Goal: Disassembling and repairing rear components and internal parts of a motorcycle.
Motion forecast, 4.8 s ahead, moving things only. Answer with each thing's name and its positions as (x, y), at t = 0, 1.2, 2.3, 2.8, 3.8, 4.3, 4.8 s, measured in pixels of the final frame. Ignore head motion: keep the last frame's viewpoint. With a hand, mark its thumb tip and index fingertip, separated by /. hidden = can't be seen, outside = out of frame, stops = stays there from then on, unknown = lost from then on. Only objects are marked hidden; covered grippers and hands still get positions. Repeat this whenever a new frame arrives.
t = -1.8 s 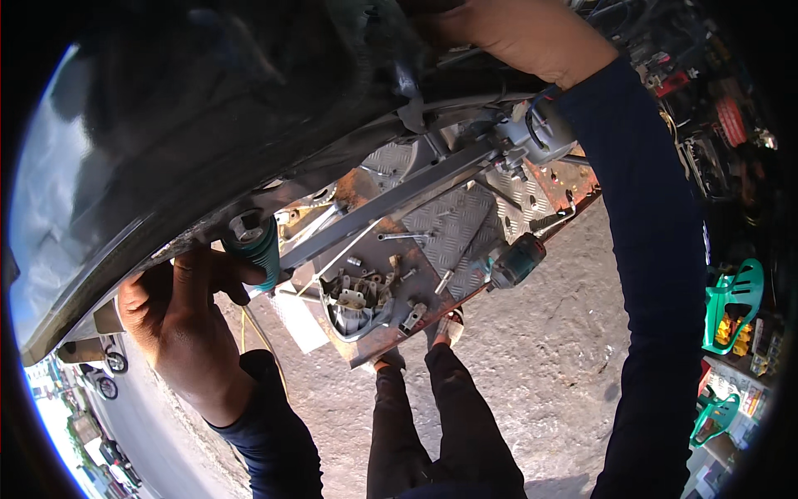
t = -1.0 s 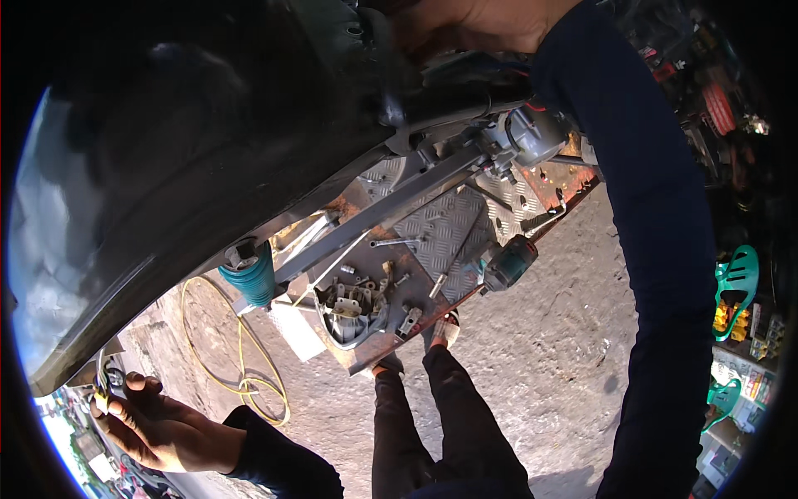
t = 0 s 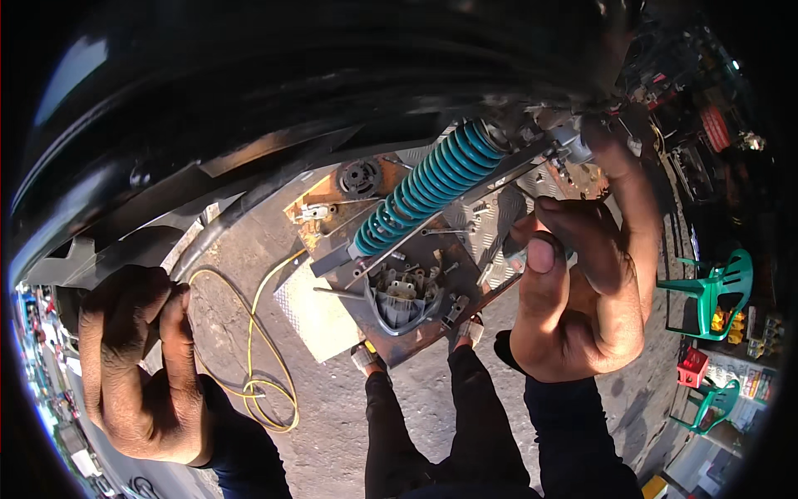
black sleeved wiring cable with connector: (206, 240) (313, 198) hidden hidden (335, 317) (230, 332) (235, 324)
left hand: (173, 300)/(157, 280) (229, 264)/(253, 274) (360, 346)/(363, 333) (438, 307)/(442, 300) (321, 410)/(335, 386) (255, 409)/(243, 389) (230, 395)/(230, 384)
right hand: (545, 239)/(548, 203) (460, 119)/(418, 92) (237, 169)/(223, 157) (199, 277)/(184, 259) (290, 382)/(209, 327) (304, 375)/(269, 323) (303, 364)/(261, 324)

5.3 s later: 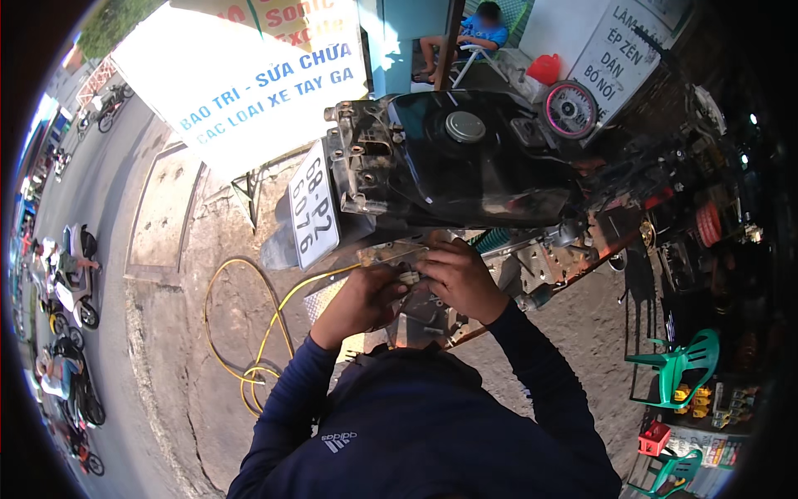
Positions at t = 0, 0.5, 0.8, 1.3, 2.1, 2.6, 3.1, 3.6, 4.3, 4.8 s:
black sleeved wiring cable with connector: (408, 259) (421, 251) (425, 255) (413, 267) (402, 222) (406, 211) (409, 210) (434, 205) (451, 209) hidden
motorcycle tail light assembly: (418, 324) (418, 324) (397, 340) (320, 334) (293, 201) (293, 178) (288, 168) (271, 163) (273, 163) hidden
left hand: (403, 291)/(399, 286) (401, 279)/(400, 273) (427, 288)/(424, 277) (220, 331)/(255, 303) (236, 180)/(258, 175) (236, 155)/(257, 152) (226, 142)/(264, 145) (209, 142)/(247, 140) (205, 147)/(242, 138) unknown
right hand: (426, 284)/(419, 266) (419, 312)/(431, 283) (425, 293)/(407, 279) (394, 288)/(333, 285) (420, 220)/(419, 221) (412, 228)/(422, 215) (395, 248)/(416, 213) (419, 245)/(447, 211) (462, 225)/(488, 210) (466, 217)/(495, 198)

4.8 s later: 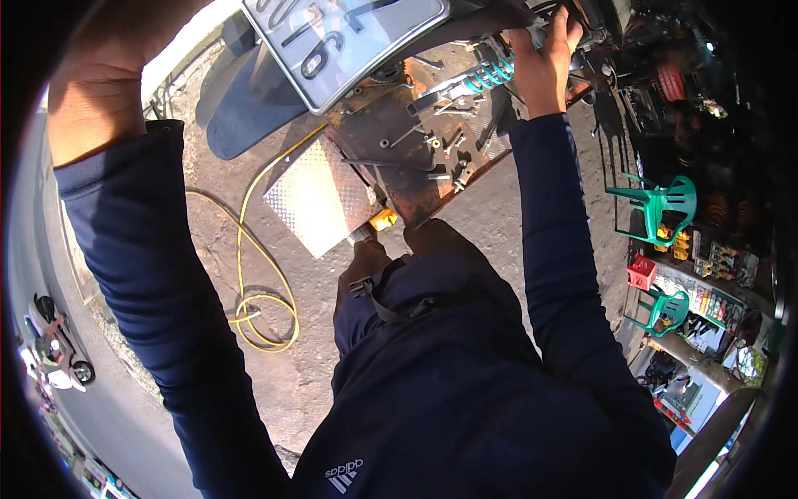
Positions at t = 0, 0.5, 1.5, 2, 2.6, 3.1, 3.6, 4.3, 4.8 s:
black sleeved wiring cable with connector: hidden hidden outside outside (475, 7) hidden hidden hidden hidden
right hand: (523, 22)/(559, 6) (517, 28)/(561, 3) (499, 29)/(516, 15) (476, 46)/outside (448, 49)/(460, 5) (494, 6)/outside outside unknown

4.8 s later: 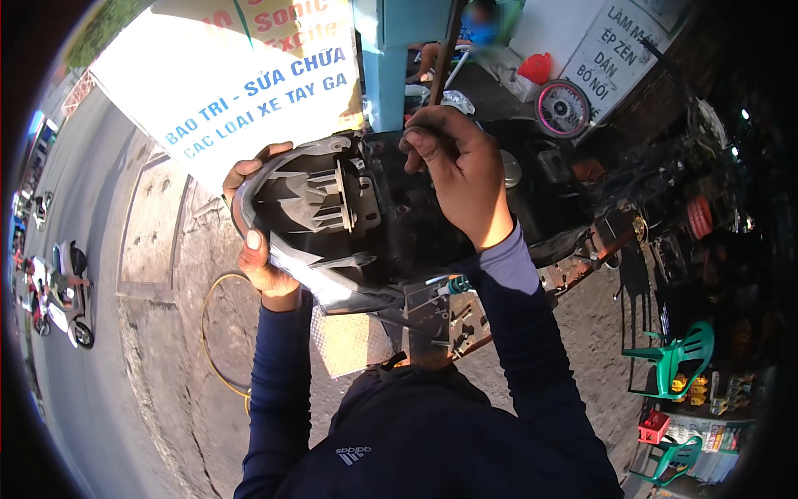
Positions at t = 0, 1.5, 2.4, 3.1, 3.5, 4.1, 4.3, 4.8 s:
motorcycle tail light assembly: (309, 222) (302, 217) stops
left hand: (246, 240)/(260, 187) (204, 203)/(236, 161) (306, 265)/(277, 153) (311, 279)/(282, 156) (308, 266)/(280, 149) stops
right hand: (408, 135)/(410, 130) (397, 168)/(406, 170) (393, 176)/(383, 165) (381, 174)/(374, 176) (374, 173)/(371, 175) (367, 182)/(367, 174) (367, 185)/(367, 173) (365, 180)/(362, 166)

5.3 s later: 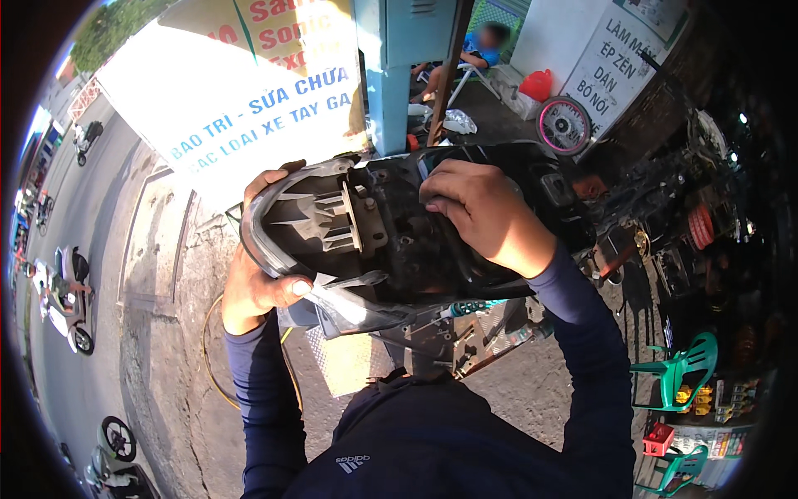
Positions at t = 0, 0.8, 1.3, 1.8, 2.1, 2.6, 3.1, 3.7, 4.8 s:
motorcycle tail light assembly: (314, 237) (317, 242) (333, 236) (326, 234) (317, 241) (333, 274) (314, 277) (334, 251) hidden
left hand: (312, 287)/(285, 172) (320, 284)/(288, 172) (302, 269)/(287, 170) (308, 268)/(291, 168) (311, 273)/(297, 174) (348, 255)/(324, 168) (339, 254)/(307, 170) (352, 271)/(352, 150) (318, 172)/(317, 169)
right hand: (438, 207)/(434, 197) (384, 230)/(386, 214) (378, 221)/(380, 217) (377, 226)/(387, 212) (388, 212)/(398, 202) (396, 179)/(400, 174) (387, 208)/(393, 206) (445, 232)/(449, 211) (393, 348)/(434, 349)

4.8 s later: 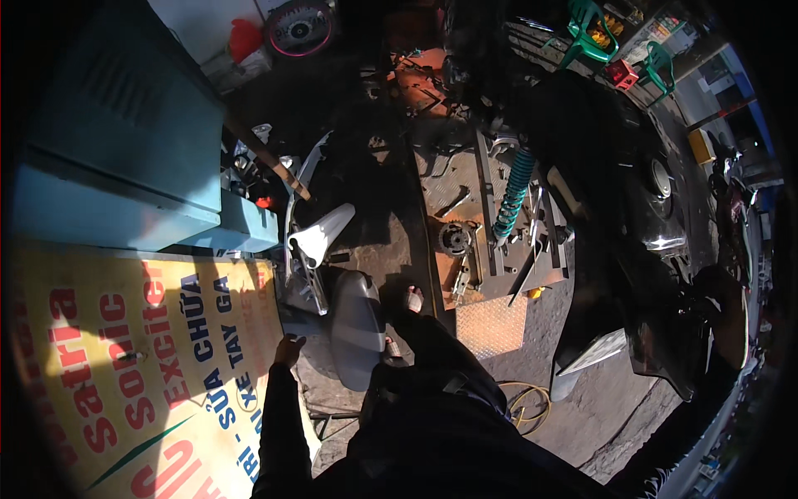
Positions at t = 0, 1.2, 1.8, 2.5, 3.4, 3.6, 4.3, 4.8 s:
T-handle socket wrench: hidden (411, 124) (524, 66) hidden hidden (766, 333) hidden hidden
left hand: (306, 336)/(297, 335) (395, 138)/(388, 145) (462, 115)/(459, 120) (653, 305)/(693, 288) (677, 357)/(667, 361) (677, 360)/(667, 363) stops
right hand: (700, 306)/(705, 282) (407, 151)/(408, 160) (520, 25)/(522, 32) unknown

